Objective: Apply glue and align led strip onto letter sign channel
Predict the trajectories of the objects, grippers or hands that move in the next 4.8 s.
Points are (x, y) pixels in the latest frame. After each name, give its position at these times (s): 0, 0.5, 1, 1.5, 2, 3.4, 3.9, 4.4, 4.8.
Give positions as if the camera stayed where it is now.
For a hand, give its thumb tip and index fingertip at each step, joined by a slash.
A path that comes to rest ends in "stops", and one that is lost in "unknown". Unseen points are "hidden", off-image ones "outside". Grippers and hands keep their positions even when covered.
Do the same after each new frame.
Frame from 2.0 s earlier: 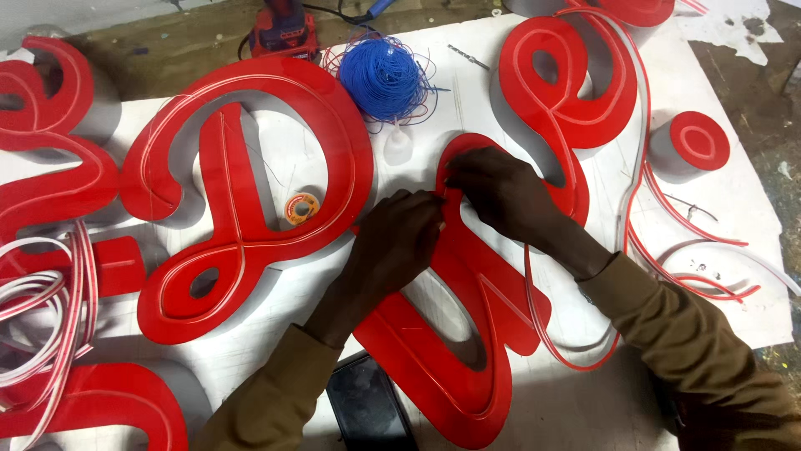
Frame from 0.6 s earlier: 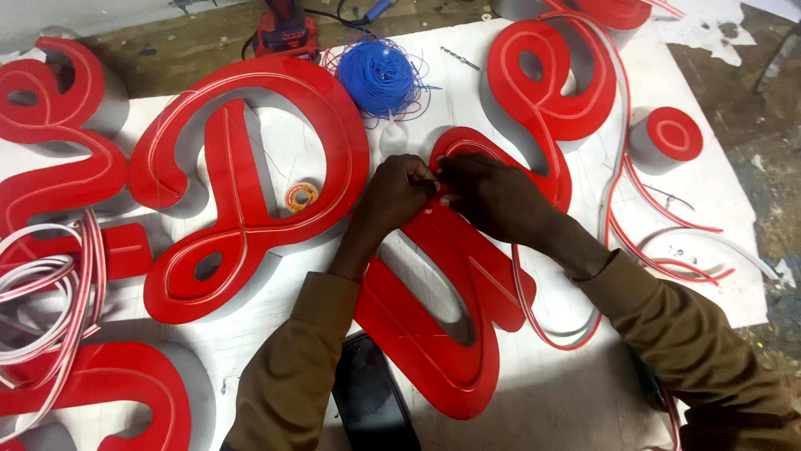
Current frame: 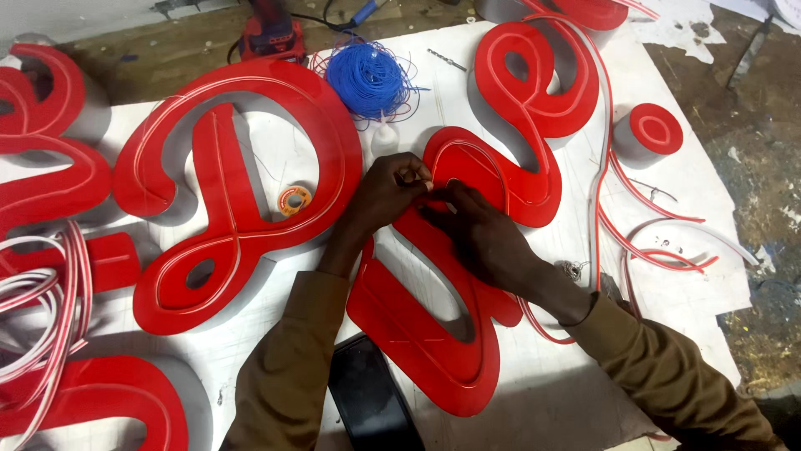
long red and white LED strip: (526, 308) (521, 301) (529, 315) (533, 319) (536, 326) (532, 320) (533, 325) stops
left hand: (429, 184)/(431, 179) (427, 184)/(431, 179) (437, 182)/(433, 166) (428, 186)/(429, 183) (427, 184)/(425, 173) (421, 212)/(422, 216) (424, 213)/(420, 217) stops
right hand: (448, 227)/(425, 218) (438, 210)/(420, 208) (446, 225)/(423, 218) (455, 225)/(425, 214) (452, 224)/(425, 214) (470, 220)/(445, 207) (468, 240)/(430, 207) stops

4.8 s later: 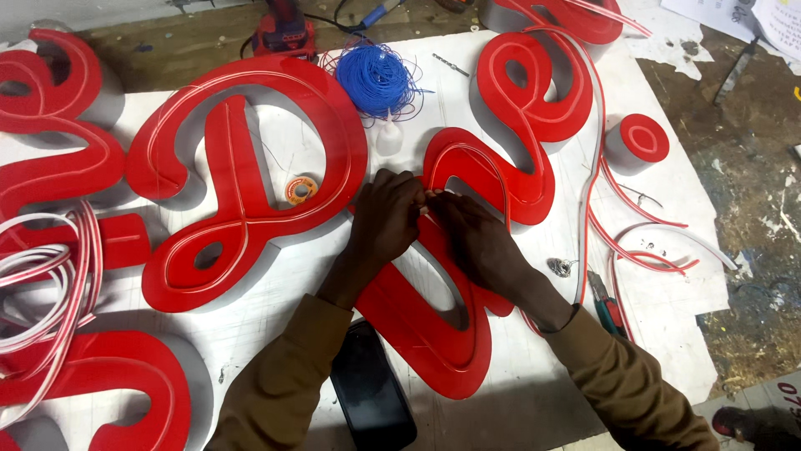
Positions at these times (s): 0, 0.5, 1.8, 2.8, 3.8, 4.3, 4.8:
long red and white LED strip: (527, 318) (527, 322) (518, 281) (511, 273) (510, 268) stops
left hand: (420, 206)/(416, 209) (423, 205)/(417, 210) (433, 174)/(437, 169) (431, 178)/(435, 163) (436, 157)/(438, 158) (437, 162)/(440, 161) (438, 157)/(441, 151)
right hand: (467, 240)/(434, 204) (458, 236)/(432, 203) (488, 158)/(485, 149) (484, 154)/(473, 143) (483, 147)/(471, 140) stops

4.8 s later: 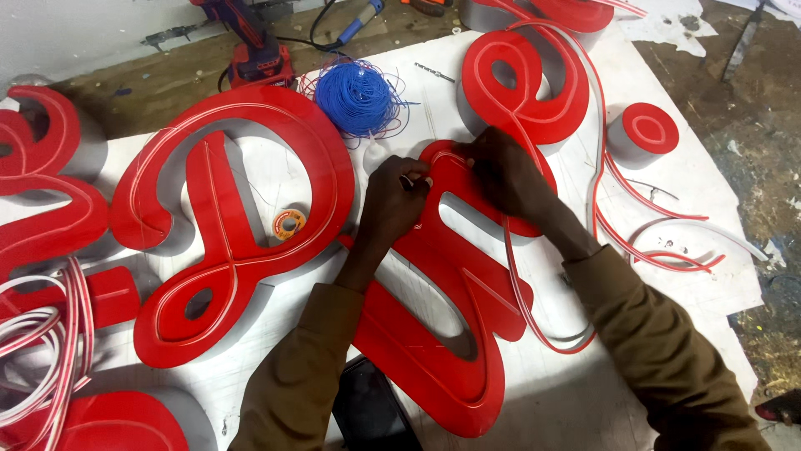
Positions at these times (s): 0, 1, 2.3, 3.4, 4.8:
long red and white LED strip: (516, 283) (513, 280) (508, 283) (513, 299) (564, 304)
left hand: (427, 174)/(429, 167) (428, 161)/(434, 164) (434, 161)/(438, 160) (445, 170)/(453, 155) (465, 165)/(467, 155)
right hand: (470, 157)/(456, 150) (473, 165)/(455, 159) (470, 173)/(452, 163) (489, 207)/(476, 165) (527, 218)/(499, 198)

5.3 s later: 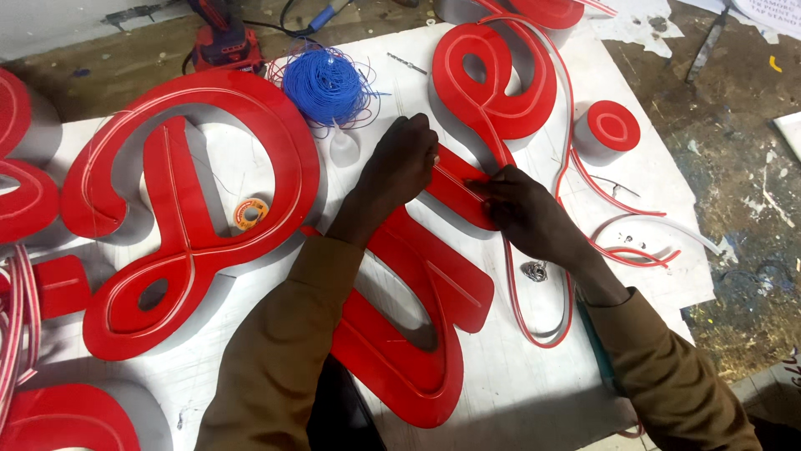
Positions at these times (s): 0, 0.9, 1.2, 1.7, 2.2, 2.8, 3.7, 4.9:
long red and white LED strip: (514, 296) (501, 287) (501, 287) (501, 286) (502, 286) (504, 288) (503, 289) (502, 280)
left hand: (435, 154)/(432, 156) (394, 162)/(403, 155) (394, 162)/(400, 157) (397, 165)/(402, 160) (400, 166)/(401, 159) (399, 175)/(401, 174) (400, 163)/(401, 164) (400, 149)/(401, 156)
right hand: (485, 206)/(464, 185) (455, 176)/(432, 160) stops

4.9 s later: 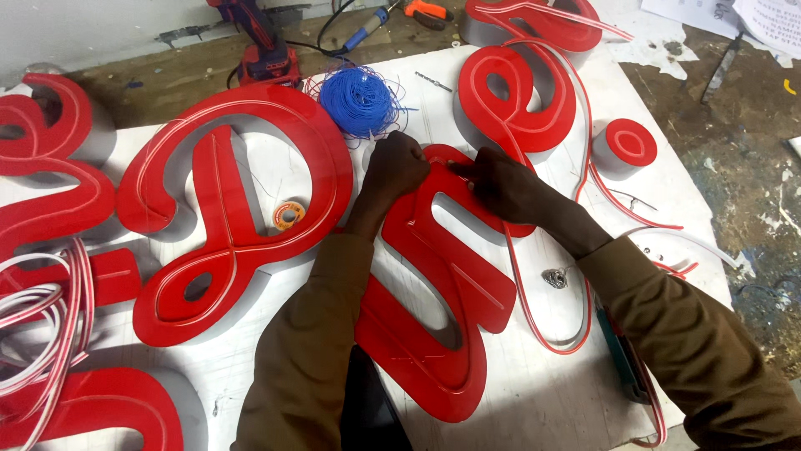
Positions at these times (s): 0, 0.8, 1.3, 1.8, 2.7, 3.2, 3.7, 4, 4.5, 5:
left hand: (423, 160)/(424, 167) (435, 150)/(435, 155) (431, 172)/(427, 160) (422, 202)/(420, 196) (427, 192)/(423, 176) (428, 176)/(425, 160) (425, 165)/(428, 161) (428, 164)/(435, 156) (417, 199)/(417, 197) (426, 201)/(426, 180)

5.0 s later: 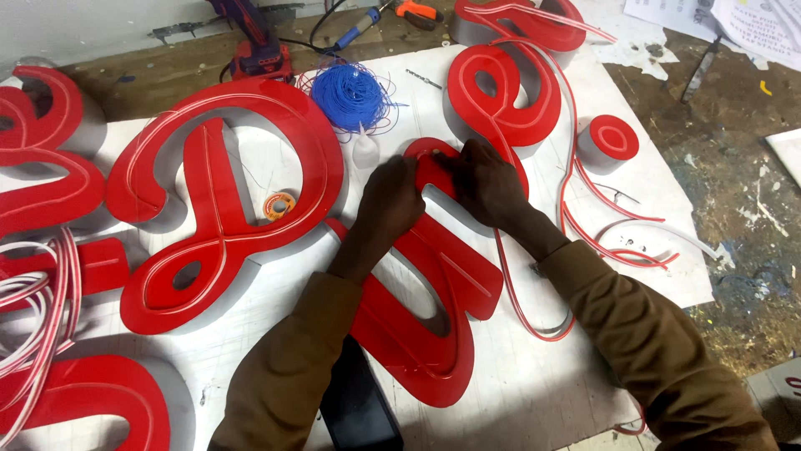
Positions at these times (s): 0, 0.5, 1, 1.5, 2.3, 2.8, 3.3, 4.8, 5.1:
long red and white LED strip: (508, 283) (508, 281) (507, 281) (508, 279) (508, 279) (508, 282) (509, 281) (555, 270) (563, 285)
left hand: (416, 191)/(417, 171) (433, 151)/(441, 147) (433, 170)/(448, 156) (433, 173)/(445, 157) (430, 182)/(448, 163) (432, 179)/(448, 162) (435, 181)/(448, 161) (470, 173)/(452, 173) (458, 163)/(449, 169)
right hand: (454, 176)/(435, 154) (454, 178)/(440, 161) (458, 172)/(450, 156) (470, 161)/(458, 151) (466, 153)/(456, 153) (467, 156)/(460, 157) (484, 198)/(488, 155) (532, 193)/(515, 178) (525, 214)/(506, 198)

